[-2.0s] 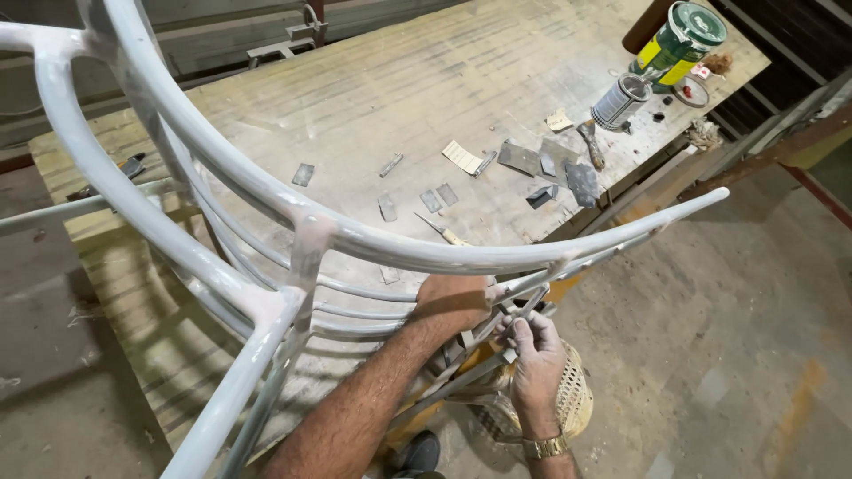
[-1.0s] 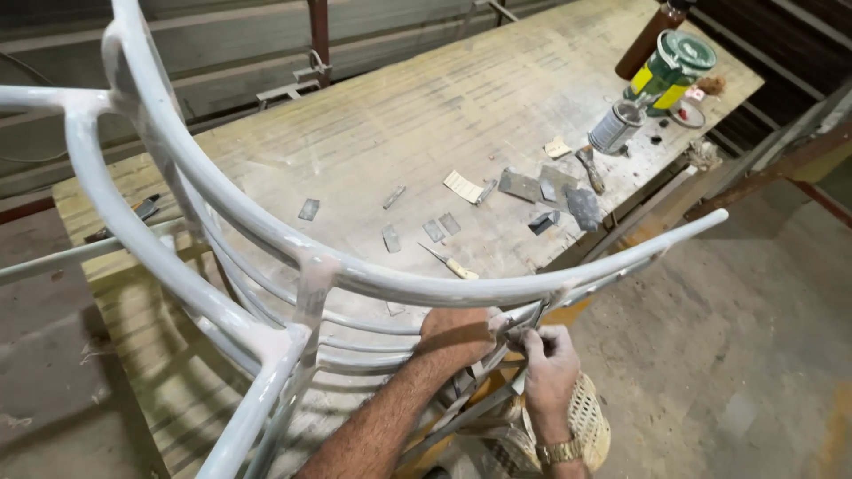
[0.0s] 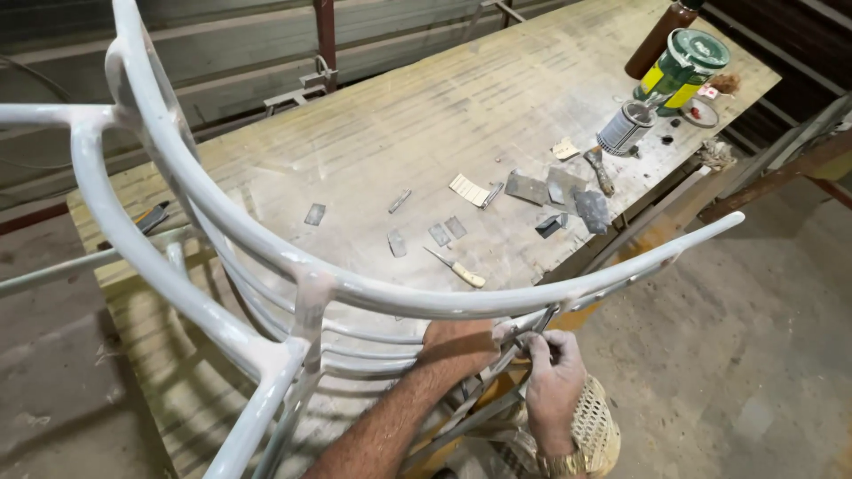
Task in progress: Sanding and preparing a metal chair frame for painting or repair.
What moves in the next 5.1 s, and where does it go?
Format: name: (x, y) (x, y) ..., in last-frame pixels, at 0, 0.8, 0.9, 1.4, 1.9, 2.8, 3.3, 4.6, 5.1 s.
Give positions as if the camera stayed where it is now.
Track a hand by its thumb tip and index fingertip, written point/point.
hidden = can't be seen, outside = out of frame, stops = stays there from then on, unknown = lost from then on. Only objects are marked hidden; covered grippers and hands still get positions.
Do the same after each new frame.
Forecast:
grey tubular metal chair frame: (313, 290) (315, 287) (312, 282) (313, 283) (325, 275) (306, 279) stops
rolled sandpaper stick: (541, 325) (541, 325) (543, 323) (529, 348) (573, 304) (548, 348) (546, 357) (545, 308) (541, 313)
left hand: (493, 343)/(479, 328) (497, 335)/(480, 324) (497, 335)/(480, 327) (504, 328)/(480, 333) (498, 340)/(477, 340) (548, 359)/(555, 352) (544, 343)/(553, 344) (540, 321)/(541, 312) (552, 327)/(540, 310)
right hand: (533, 335)/(533, 339) (538, 334)/(539, 342) (539, 331)/(542, 340) (524, 369)/(522, 371) (586, 311)/(597, 294) (560, 368)/(542, 343) (595, 323)/(580, 332) (577, 220)/(565, 231) (566, 221)/(565, 230)

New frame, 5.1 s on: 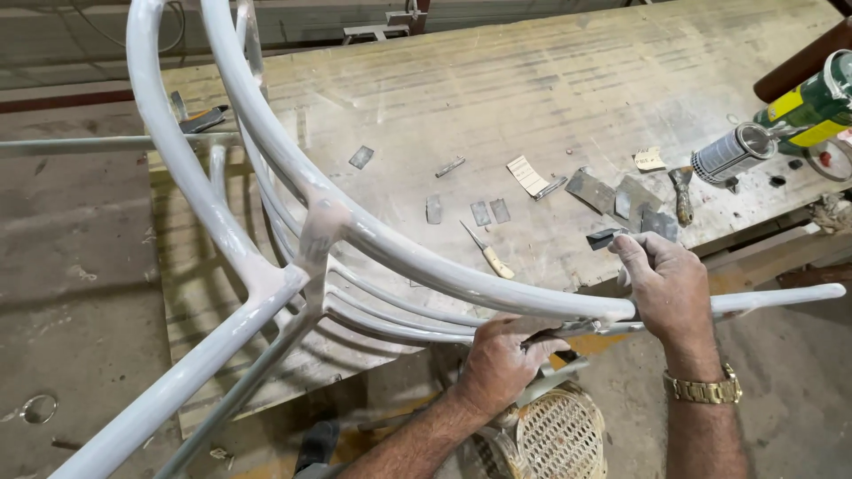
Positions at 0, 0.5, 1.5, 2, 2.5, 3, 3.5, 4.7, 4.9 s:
grey tubular metal chair frame: (326, 221) (326, 220) (323, 218) (321, 226) (328, 214) (325, 211) (312, 219) (296, 206) (294, 205)
rolled sandpaper stick: (556, 331) (556, 333) (549, 330) (555, 333) (556, 342) (556, 336) (549, 352) (557, 341) (556, 342)
left hand: (564, 349)/(557, 327) (566, 345)/(560, 326) (540, 335)/(524, 324) (571, 362)/(553, 342) (549, 366)/(549, 356) (555, 353)/(552, 348) (543, 364)/(543, 367) (568, 350)/(563, 334) (561, 361)/(548, 352)

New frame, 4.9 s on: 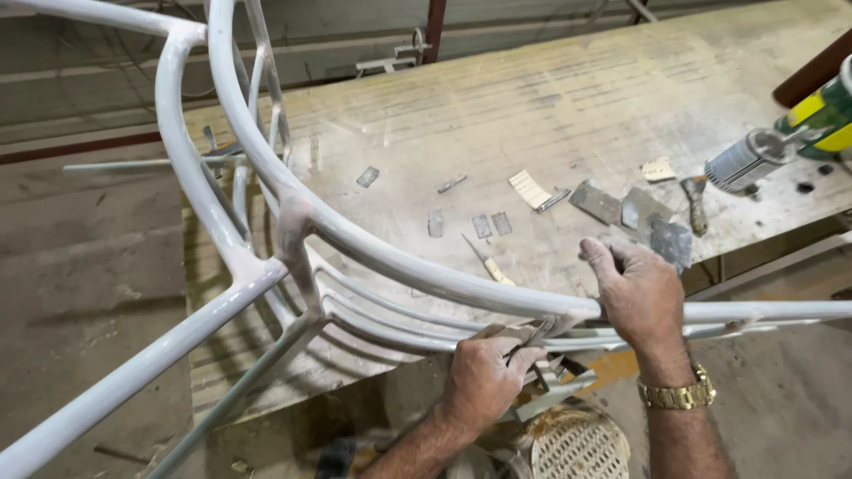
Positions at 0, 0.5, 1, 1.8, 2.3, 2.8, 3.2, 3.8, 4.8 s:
grey tubular metal chair frame: (296, 217) (287, 221) (291, 211) (291, 210) (315, 209) (293, 216) (294, 215) (292, 226) (296, 219)
rolled sandpaper stick: (535, 337) (540, 334) (556, 334) (544, 329) (487, 384) (494, 391) (491, 365) (474, 342) (510, 341)
left hand: (540, 355)/(529, 347) (533, 348)/(530, 344) (553, 338)/(552, 337) (533, 345)/(534, 345) (485, 387)/(490, 386) (502, 344)/(503, 321) (456, 340)/(447, 332) (449, 334)/(445, 324) (451, 341)/(450, 324)
right hand: (587, 241)/(588, 250) (588, 247)/(589, 258) (597, 233)/(595, 244) (594, 239)/(599, 258) (588, 378)/(580, 371) (477, 417)/(463, 414) (480, 388)/(462, 384) (467, 363)/(467, 383) (502, 345)/(480, 352)

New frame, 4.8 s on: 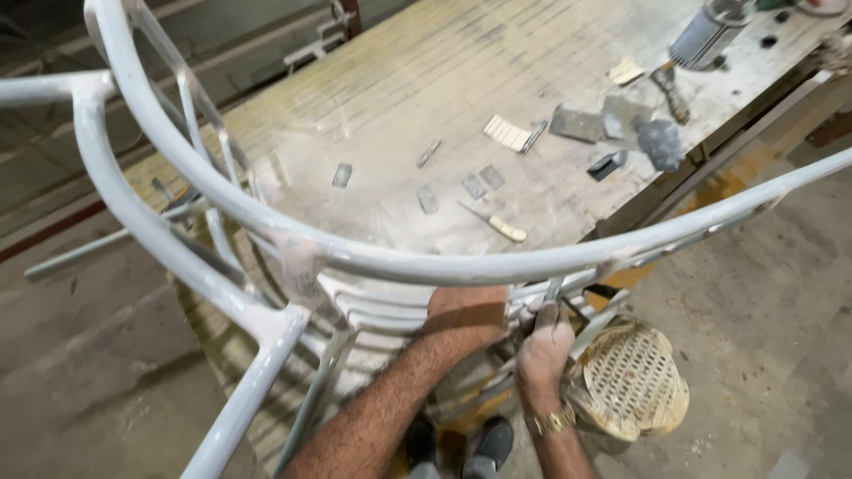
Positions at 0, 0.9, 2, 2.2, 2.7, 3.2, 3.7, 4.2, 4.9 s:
grey tubular metal chair frame: (300, 257) (296, 266) (302, 272) (308, 257) (305, 264) (357, 224) (357, 224) (285, 239) (301, 213)
rolled sandpaper stick: (550, 299) (541, 316) (545, 314) (552, 296) (550, 309) (528, 367) (471, 326) (528, 307) (551, 304)
left hand: (497, 322)/(489, 305) (492, 322)/(483, 305) (499, 324)/(488, 311) (497, 334)/(487, 317) (505, 324)/(490, 319) (537, 363)/(536, 346) (478, 340)/(488, 344) (534, 315)/(541, 306) (563, 318)/(581, 338)
right hand: (544, 306)/(524, 320) (539, 321)/(516, 332) (538, 321)/(523, 329) (552, 307)/(539, 319) (544, 324)/(533, 324) (538, 391)/(521, 395) (552, 324)/(546, 300) (552, 269)/(567, 235) (545, 243)/(575, 212)

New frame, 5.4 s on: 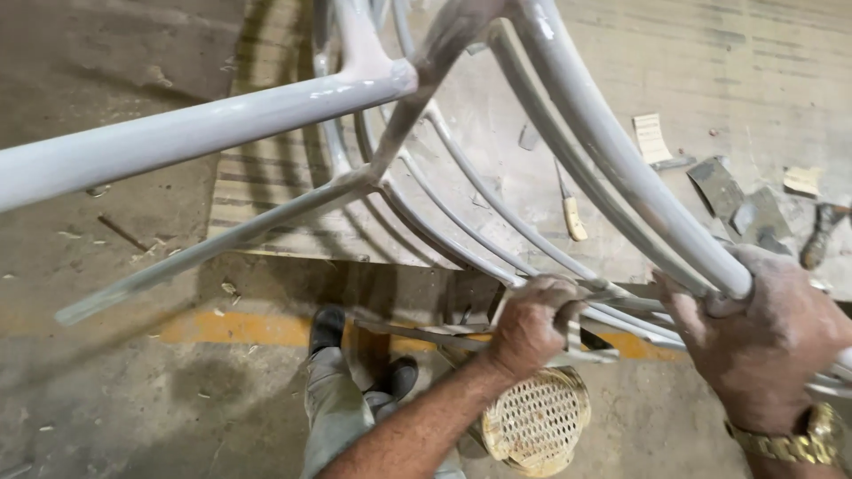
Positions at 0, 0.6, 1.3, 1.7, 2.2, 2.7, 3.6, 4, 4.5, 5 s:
grey tubular metal chair frame: (453, 33) (457, 26) (491, 4) (493, 20) (486, 20) (478, 19) (483, 33) (483, 33) (461, 76) (451, 82)
rolled sandpaper stick: (580, 298) (595, 310) (566, 301) (596, 312) (589, 313) (583, 313) (522, 345) (546, 349) (536, 376) (633, 369)
left hand: (586, 302)/(580, 297) (583, 316)/(584, 309) (557, 319)/(555, 309) (590, 318)/(588, 313) (590, 315)/(571, 317) (574, 314)/(572, 313) (517, 354)/(514, 351) (537, 357)/(534, 350) (624, 317)/(613, 311) (607, 301)/(590, 301)
right hand: (664, 276)/(726, 259) (655, 302)/(727, 287) (678, 288)/(738, 283) (662, 291)/(738, 277) (661, 299)/(740, 280) (658, 308)/(734, 291) (655, 339)/(707, 316) unknown

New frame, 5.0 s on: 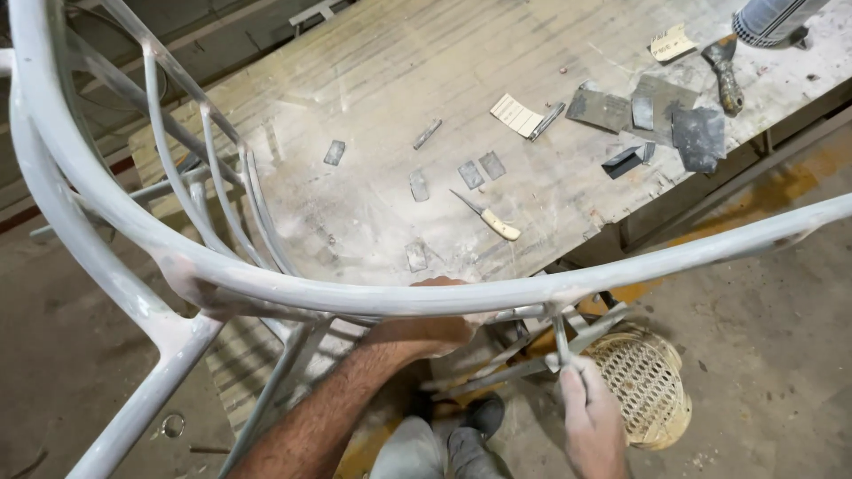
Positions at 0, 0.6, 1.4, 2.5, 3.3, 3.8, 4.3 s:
grey tubular metal chair frame: (213, 286) (210, 307) (210, 296) (218, 308) (208, 321) (219, 322) (206, 315)
rolled sandpaper stick: (560, 341) (540, 338) (524, 336) (506, 343) (561, 315) (508, 330) (527, 327)
left hand: (477, 316)/(473, 320) (472, 336)/(465, 330) (470, 339)/(466, 320) (472, 331)/(448, 321) (426, 366)/(434, 325) (454, 337)/(451, 325) (458, 338)/(460, 323)
right hand: (562, 373)/(546, 366) (550, 349)/(540, 364) (546, 341)/(542, 353) (518, 357)/(510, 359) (533, 336)/(536, 334) (522, 344)/(521, 339) (532, 342)/(529, 364)

